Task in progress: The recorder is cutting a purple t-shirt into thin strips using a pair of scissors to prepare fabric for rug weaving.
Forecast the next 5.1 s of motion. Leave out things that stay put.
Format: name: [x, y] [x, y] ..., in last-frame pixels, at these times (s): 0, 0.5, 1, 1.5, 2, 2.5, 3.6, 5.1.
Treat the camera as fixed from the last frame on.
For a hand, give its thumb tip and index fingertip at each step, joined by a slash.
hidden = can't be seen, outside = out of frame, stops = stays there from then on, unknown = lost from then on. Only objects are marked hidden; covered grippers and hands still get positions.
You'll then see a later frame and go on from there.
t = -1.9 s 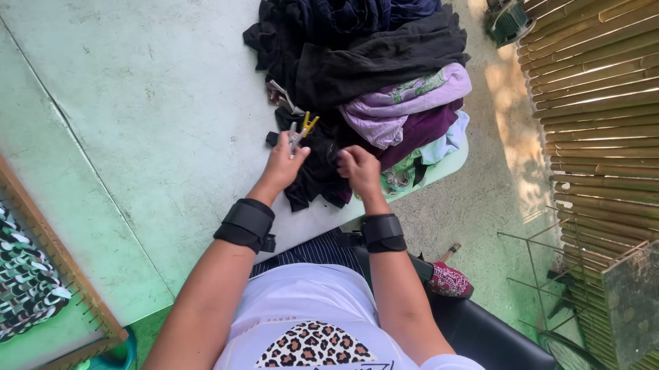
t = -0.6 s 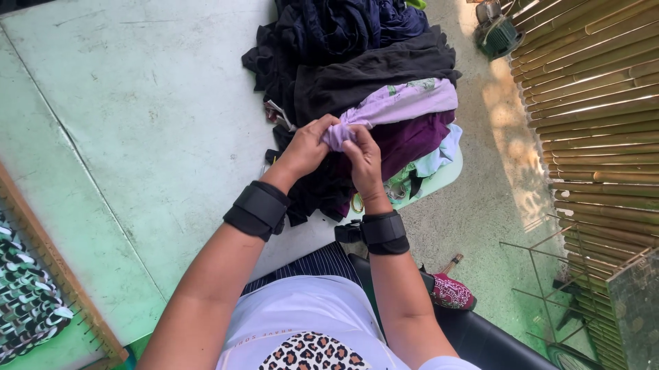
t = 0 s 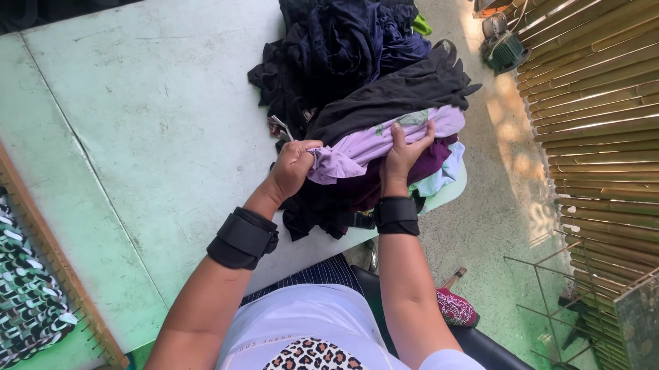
lilac t-shirt with green print: [379, 141] [373, 134] [370, 125] [342, 139] [190, 141] [189, 155] [195, 163] [209, 182]
gold-handled scissors: [360, 224] [360, 224] [360, 224] [360, 224] [360, 224] [360, 224] [353, 240] [290, 162]
black fabric scraps: [317, 211] [317, 211] [317, 211] [317, 211] [299, 206] [310, 198] [310, 180] [289, 221]
dark gray garment: [391, 95] [403, 70] [365, 86] stops
left hand: [310, 154]/[324, 147] [341, 131]/[336, 89] [341, 143]/[335, 93] [270, 126]/[284, 138] [87, 160]/[81, 144] [177, 190]/[126, 159] [331, 210]/[344, 189] [232, 222]/[224, 208]
right hand: [397, 125]/[428, 118] [393, 119]/[399, 105] [367, 118]/[367, 99] [380, 126]/[393, 119] [290, 214]/[281, 189] [356, 187]/[356, 184] [354, 247]/[365, 215] [306, 178]/[309, 154]

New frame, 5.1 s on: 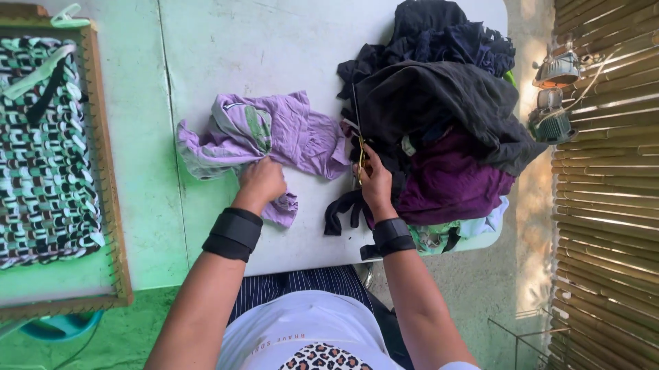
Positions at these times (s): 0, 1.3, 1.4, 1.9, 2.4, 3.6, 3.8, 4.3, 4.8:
lilac t-shirt with green print: [266, 142] [279, 151] [282, 150] [268, 119] [249, 106] [267, 133] [270, 138] outside [260, 89]
gold-handled scissors: [359, 144] [405, 153] stops
left hand: [275, 184]/[271, 169] [253, 142]/[252, 125] [283, 146]/[285, 130] [166, 94]/[156, 88] [204, 136]/[192, 144] [187, 137]/[177, 144] [187, 160]/[184, 164] outside [189, 146]/[174, 143]
right hand: [356, 168]/[367, 147] [319, 170]/[326, 171] [311, 176]/[323, 177] [390, 143]/[392, 143] [283, 184]/[294, 201] [345, 177]/[346, 173] [331, 192]/[329, 194] outside [342, 145]/[359, 126]

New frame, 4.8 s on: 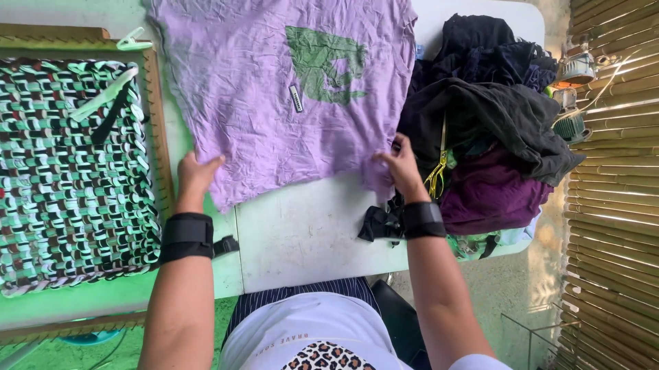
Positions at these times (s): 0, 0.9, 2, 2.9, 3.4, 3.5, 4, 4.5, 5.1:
lilac t-shirt with green print: [293, 98] [297, 123] [297, 113] [313, 117] [305, 110] [305, 110] [304, 98] [305, 89] [300, 86]
left hand: [221, 155]/[204, 151] [215, 163]/[208, 173] [205, 135]/[199, 142] [218, 132]/[213, 120] [214, 81]/[198, 86] [217, 76]/[205, 83] [207, 16]/[184, 6] [208, 9]/outside [218, 85]/[202, 87]
right hand: [378, 154]/[391, 135] [383, 183]/[397, 173] [398, 93]/[413, 80] [379, 106]/[383, 101] [303, 77]/[297, 59] [301, 73]/[298, 52] [313, 55]/[325, 21] [318, 49]/[329, 18] [303, 57]/[309, 8]

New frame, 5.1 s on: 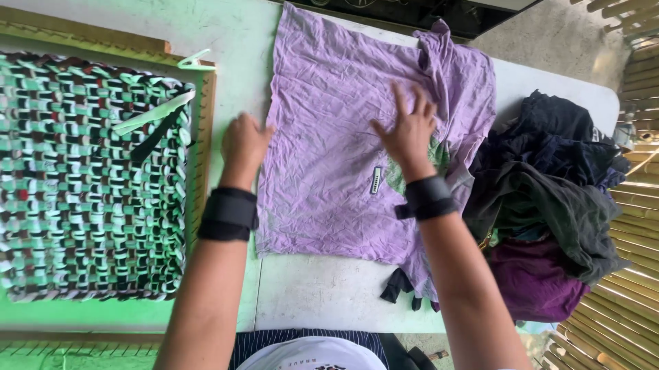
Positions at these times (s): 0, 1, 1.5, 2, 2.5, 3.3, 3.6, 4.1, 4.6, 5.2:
lilac t-shirt with green print: [360, 149] [360, 177] [363, 183] [365, 173] [364, 170] [363, 188] [363, 188] [362, 202] [360, 220] [364, 216]
gold-handled scissors: [480, 249] [480, 249] [480, 249] [480, 249] [480, 249] [470, 272] [407, 310] [324, 307] [327, 347] [307, 332]
left hand: [273, 130]/[256, 129] [281, 250]/[265, 240] [337, 264]/[348, 214] [366, 208]/[384, 161] [374, 211]/[397, 162] [304, 232]/[305, 195] [304, 271]/[300, 219] [294, 281]/[282, 281] [291, 292]/[294, 285] [299, 297]/[293, 280]
right hand: [372, 125]/[393, 81] [361, 263]/[385, 224] [372, 259]/[399, 216] [367, 244]/[386, 202] [450, 243]/[454, 238] [455, 302]/[471, 292] [400, 328]/[401, 301] [321, 338]/[318, 325] outside/[324, 365] [306, 357]/[302, 348]

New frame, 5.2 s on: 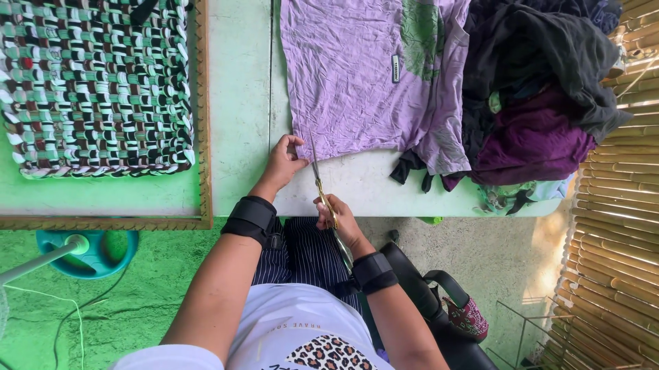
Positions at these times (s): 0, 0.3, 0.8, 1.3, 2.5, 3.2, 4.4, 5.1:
lilac t-shirt with green print: [371, 74] [372, 74] [372, 75] [370, 72] [374, 65] [373, 53] [374, 30] [376, 31]
gold-handled scissors: [319, 185] [316, 177] [315, 174] [314, 167] [314, 151] [311, 151] [306, 102] [306, 79]
left hand: [309, 160]/[302, 143] [307, 161]/[301, 143] [303, 157]/[301, 140] [306, 157]/[302, 139] [303, 153]/[298, 119] [297, 100]/[285, 87] [291, 112]/[293, 80] [290, 57]/[291, 26]
right hand: [319, 203]/[314, 203] [315, 197]/[314, 201] [312, 199]/[311, 202] [312, 188]/[311, 191] [306, 171]/[311, 175] [305, 173]/[308, 179] [298, 121]/[300, 128] [299, 95]/[301, 101]

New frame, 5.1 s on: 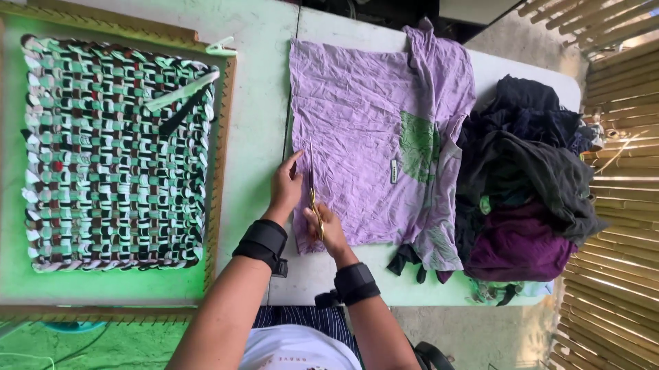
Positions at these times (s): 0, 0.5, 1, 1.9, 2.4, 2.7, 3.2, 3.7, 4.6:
gold-handled scissors: [313, 193] [311, 189] [314, 170] [314, 148] [314, 134] [315, 118] [314, 108] [312, 96] [312, 56]
left hand: [298, 171]/[300, 146] [302, 175]/[301, 147] [304, 176]/[302, 147] [303, 178]/[301, 146] [296, 156]/[299, 136] [298, 147]/[305, 126] stops
right hand: [307, 211]/[307, 213] [301, 211]/[307, 215] [304, 189]/[309, 196] [307, 164]/[309, 174] [304, 152]/[307, 161] [307, 133]/[308, 144] [306, 122]/[309, 137] [304, 110]/[304, 122] [302, 71]/[311, 90]

